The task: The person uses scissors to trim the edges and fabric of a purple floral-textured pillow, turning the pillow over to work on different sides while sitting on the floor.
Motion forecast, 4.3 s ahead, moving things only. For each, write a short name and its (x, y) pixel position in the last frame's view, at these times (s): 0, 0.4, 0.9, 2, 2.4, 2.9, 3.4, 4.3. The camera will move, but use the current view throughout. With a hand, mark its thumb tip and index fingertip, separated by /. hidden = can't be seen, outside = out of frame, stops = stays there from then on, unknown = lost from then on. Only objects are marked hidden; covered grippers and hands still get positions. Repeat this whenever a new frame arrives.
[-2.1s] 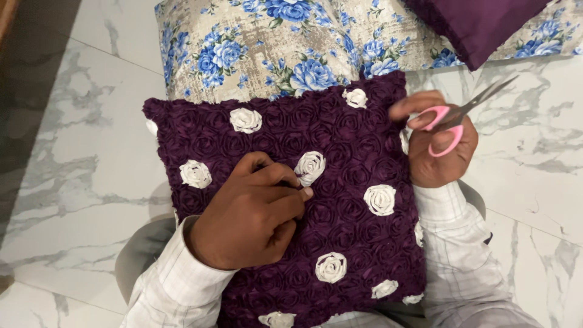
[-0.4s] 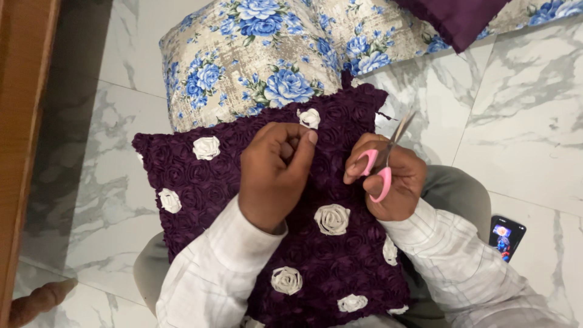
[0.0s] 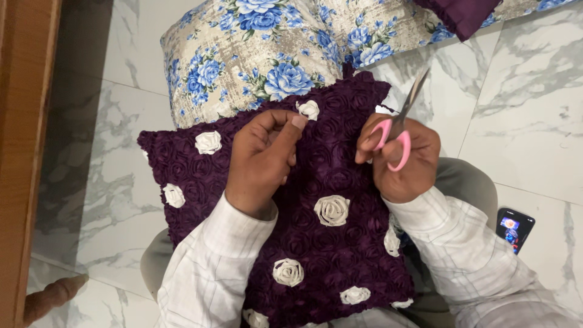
pink-handled scissors: (399, 126) (398, 127) (367, 149) (351, 151) (348, 149) (346, 146) (352, 154) (340, 147)
left hand: (299, 123)/(303, 127) (330, 141)/(314, 125) (312, 128)/(311, 126) (321, 120)/(320, 130) (323, 123)/(321, 131) (321, 123)/(320, 131) (320, 121)/(316, 134) (323, 122)/(308, 144)
right hand: (390, 151)/(367, 146) (394, 146)/(371, 145) (363, 169)/(383, 158) (347, 172)/(379, 171) (344, 168)/(375, 172) (343, 162)/(368, 172) (348, 177)/(385, 176) (335, 165)/(367, 171)

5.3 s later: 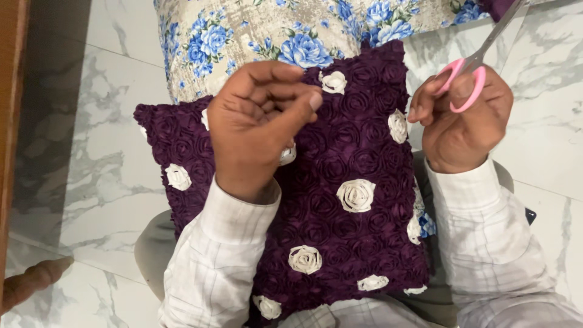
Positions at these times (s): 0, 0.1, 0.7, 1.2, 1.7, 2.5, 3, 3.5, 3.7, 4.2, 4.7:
pink-handled scissors: (474, 64) (474, 60) (453, 68) (455, 61) (451, 64) (446, 68) (445, 69) (445, 69) (444, 69) (485, 55) (456, 70)
left hand: (309, 95)/(294, 70) (313, 99)/(297, 72) (109, 184)/(91, 182) (120, 234)/(120, 227) (103, 234)/(104, 224) (341, 147)/(358, 99) (339, 178)/(355, 151) (327, 173)/(339, 161) (332, 165)/(337, 153) (338, 164)/(322, 172) (346, 171)/(359, 146)
right hand: (471, 79)/(437, 101) (468, 78)/(436, 98) (450, 81)/(424, 97) (450, 75)/(425, 92) (446, 77)/(425, 96) (440, 87)/(417, 101) (438, 86)/(417, 101) (438, 87)/(417, 100) (438, 86)/(417, 101) (485, 68)/(443, 89) (454, 83)/(416, 96)

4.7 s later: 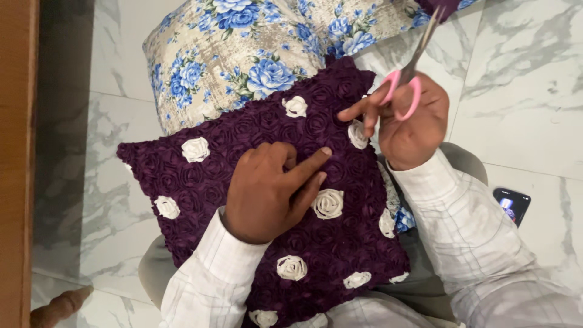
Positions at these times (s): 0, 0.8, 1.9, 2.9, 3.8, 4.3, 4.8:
pink-handled scissors: (408, 73) (424, 66) (386, 70) (392, 176) (357, 177) (358, 176) (387, 170)
left hand: (322, 178)/(328, 153) (323, 179)/(321, 157) (349, 154)/(340, 161) (334, 149)/(333, 149) (341, 149)/(340, 147) (341, 152)/(340, 148) (320, 123)/(322, 124)
right hand: (407, 86)/(378, 101) (416, 78)/(391, 82) (391, 78)/(371, 84) (392, 197)/(408, 187) (360, 195)/(393, 193) (358, 192)/(395, 192) (375, 181)/(394, 184)

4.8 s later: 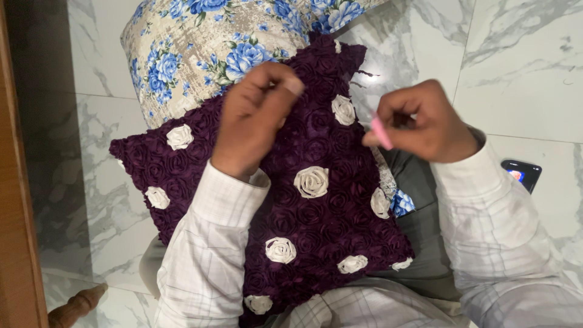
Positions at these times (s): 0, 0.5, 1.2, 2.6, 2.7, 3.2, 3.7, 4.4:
pink-handled scissors: (379, 128) (390, 77) (384, 50) (387, 16) (384, 14) (384, 2) outside outside
left hand: (296, 85)/(299, 86) (218, 146)/(201, 136) (147, 283)/(134, 285) (269, 230)/(208, 189) (300, 243)/(246, 186) (311, 237)/(264, 185) (315, 236)/(266, 185) (318, 235)/(268, 186)
right hand: (367, 141)/(389, 142) (382, 104)/(380, 94) (381, 73)/(368, 69) (376, 41)/(372, 39) (373, 44)/(371, 40) (373, 30)/(371, 34) (378, 26)/(379, 26) (383, 18)/(398, 15)

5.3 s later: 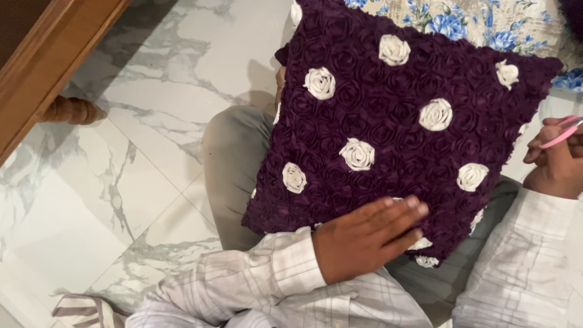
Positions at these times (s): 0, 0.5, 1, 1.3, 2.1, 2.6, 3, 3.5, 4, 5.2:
pink-handled scissors: (565, 130) (559, 130) (560, 131) (559, 131) (559, 133) (557, 136) (558, 141) (404, 181) (386, 180) (377, 177)
left hand: (394, 242)/(421, 222) (388, 283)/(388, 275) (383, 235)/(386, 230) (352, 169)/(348, 156) (344, 160)/(342, 153) (351, 162)/(348, 151) (345, 158)/(344, 153) (346, 160)/(346, 153) (349, 164)/(345, 156) (347, 167)/(344, 160)
right hand: (544, 134)/(547, 130) (545, 123)/(546, 129) (543, 128)/(545, 132) (543, 128)/(542, 133) (543, 131)/(542, 135) (545, 133)/(541, 133) (548, 145)/(541, 141) (408, 191)/(437, 178) (391, 188)/(413, 187) (378, 183)/(401, 186)

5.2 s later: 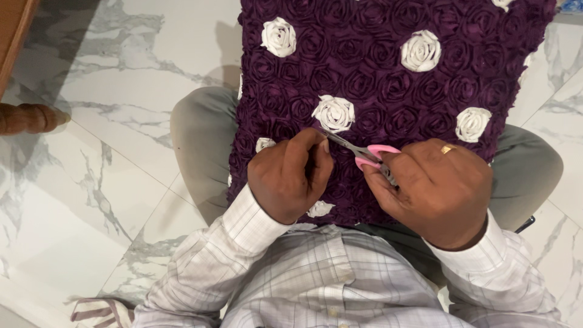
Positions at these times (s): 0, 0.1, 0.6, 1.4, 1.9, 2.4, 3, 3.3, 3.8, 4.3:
pink-handled scissors: (359, 151) (359, 151) (398, 146) (409, 128) (421, 129) (429, 133) (425, 134) (427, 133) (510, 117) (512, 112)
left hand: (324, 143)/(319, 137) (324, 143)/(319, 135) (218, 151)/(223, 151) (195, 203)/(172, 181) (186, 180)/(190, 175) (294, 175)/(287, 164) (279, 170)/(277, 165) (289, 176)/(278, 160) (280, 169)/(275, 164) (312, 172)/(308, 163)
right hand: (361, 157)/(386, 158) (363, 158)/(385, 159) (388, 153)/(410, 156) (393, 138)/(418, 152) (396, 137)/(419, 148) (406, 142)/(427, 155) (402, 141)/(425, 152) (403, 139)/(425, 153) (480, 117)/(486, 126) (488, 110)/(491, 115)

